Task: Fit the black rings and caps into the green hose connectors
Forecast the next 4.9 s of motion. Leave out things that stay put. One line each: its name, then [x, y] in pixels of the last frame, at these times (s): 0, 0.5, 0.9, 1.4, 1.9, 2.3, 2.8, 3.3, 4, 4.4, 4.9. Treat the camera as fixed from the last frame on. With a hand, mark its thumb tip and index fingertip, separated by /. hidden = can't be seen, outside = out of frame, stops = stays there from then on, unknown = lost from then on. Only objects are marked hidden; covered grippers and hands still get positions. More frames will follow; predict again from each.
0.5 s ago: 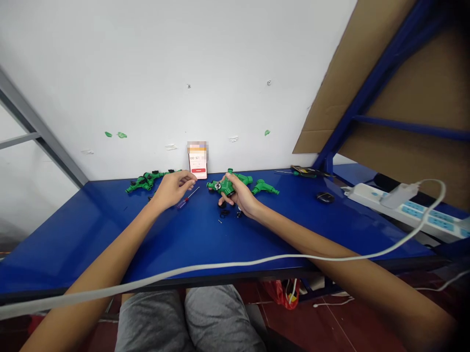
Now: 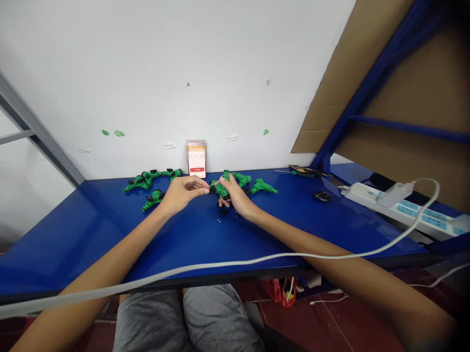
green hose connector: [222, 188] [222, 187] [221, 187] [221, 187] [214, 184] [211, 183] [213, 186] [217, 179] [214, 182] [215, 179] [216, 179]
small black cap: [211, 190] [211, 190] [211, 190] [211, 191] [203, 186] [200, 182] [202, 182] [206, 177] stops
left hand: [212, 191]/[208, 189] [211, 189]/[207, 189] [212, 191]/[209, 191] [212, 192]/[208, 192] [204, 187]/[200, 186] [199, 185]/[197, 183] [200, 185]/[198, 183] [205, 181]/[203, 178] [206, 184]/[203, 183] [207, 184]/[201, 182] [205, 181]/[204, 179]
right hand: [218, 177]/[219, 182] [217, 179]/[220, 183] [217, 179]/[219, 183] [215, 181]/[220, 185] [212, 186]/[211, 182] [211, 194]/[207, 181] [211, 197]/[209, 184] [212, 190]/[213, 178] [208, 190]/[211, 182] [213, 185]/[209, 177] [215, 182]/[211, 174]

